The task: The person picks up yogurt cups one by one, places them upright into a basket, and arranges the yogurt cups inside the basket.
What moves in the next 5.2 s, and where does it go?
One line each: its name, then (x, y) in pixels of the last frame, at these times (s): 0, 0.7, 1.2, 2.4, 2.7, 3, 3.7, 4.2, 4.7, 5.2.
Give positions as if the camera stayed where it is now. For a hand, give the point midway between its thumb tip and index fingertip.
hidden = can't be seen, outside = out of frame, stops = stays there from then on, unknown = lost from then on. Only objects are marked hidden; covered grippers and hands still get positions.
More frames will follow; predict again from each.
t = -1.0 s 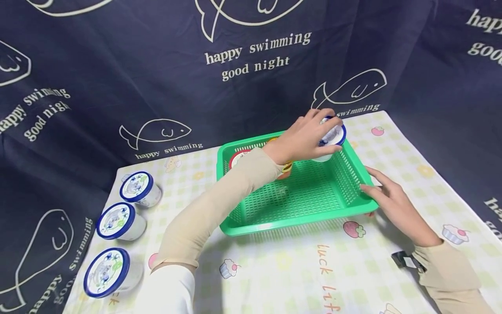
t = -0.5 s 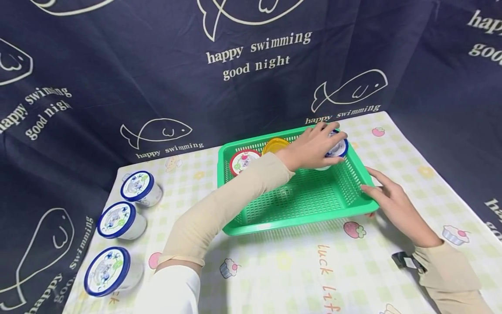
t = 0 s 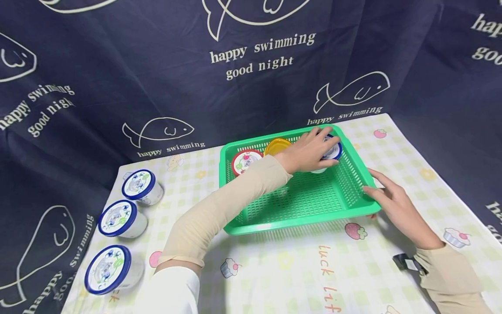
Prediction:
blue-lidded white yogurt cup: (326, 152) (316, 156) (311, 156) stops
blue-lidded white yogurt cup: (114, 269) (114, 269) (114, 269) (114, 269) (114, 269) (114, 269) (114, 269) (114, 260) (113, 260) (117, 255)
left hand: (345, 151) (337, 151) (314, 137) (204, 146) (183, 165) (159, 189) (119, 233) (121, 241) (125, 245) (127, 241)

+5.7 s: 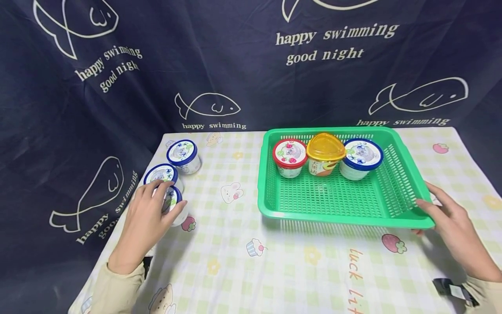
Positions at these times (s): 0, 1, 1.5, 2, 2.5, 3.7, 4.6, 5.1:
blue-lidded white yogurt cup: (169, 202) (205, 165) (231, 151) (268, 154) (293, 162) (294, 189) (297, 190) (291, 190)
left hand: (181, 193) (221, 159) (248, 144) (286, 148) (314, 161) (316, 190) (315, 191) (297, 178)

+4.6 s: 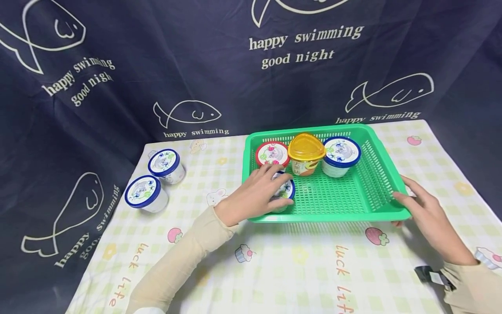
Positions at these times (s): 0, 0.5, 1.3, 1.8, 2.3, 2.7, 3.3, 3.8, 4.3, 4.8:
blue-lidded white yogurt cup: (147, 194) (147, 194) (147, 194) (147, 194) (145, 192) (144, 193) (144, 192) (144, 192) (143, 191) (152, 178)
left hand: (298, 191) (279, 180) (211, 173) (174, 176) (152, 183) (151, 186) (154, 186) (152, 188) (153, 185) (168, 174)

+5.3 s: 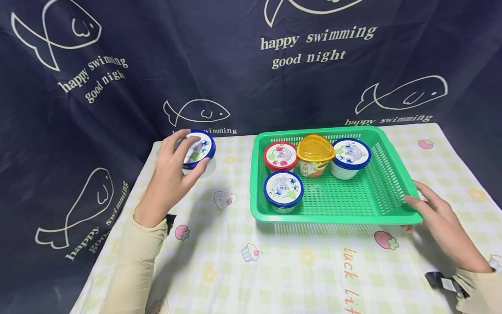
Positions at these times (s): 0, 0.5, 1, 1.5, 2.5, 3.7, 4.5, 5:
blue-lidded white yogurt cup: (197, 151) (238, 141) (282, 149) (316, 161) (347, 185) (329, 193) (326, 191) (326, 191)
left hand: (207, 150) (249, 143) (295, 154) (331, 167) (365, 190) (348, 187) (297, 165) (260, 154)

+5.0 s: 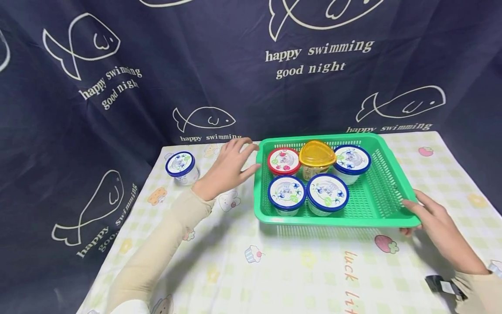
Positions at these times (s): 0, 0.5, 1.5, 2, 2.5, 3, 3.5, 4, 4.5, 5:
blue-lidded white yogurt cup: (183, 168) (183, 168) (183, 166) (184, 166) (185, 167) (188, 164) (201, 158) (227, 148) (259, 144) (303, 148)
left hand: (264, 157) (232, 161) (196, 164) (193, 163) (193, 161) (197, 159) (210, 151) (239, 144) (274, 143) (321, 150)

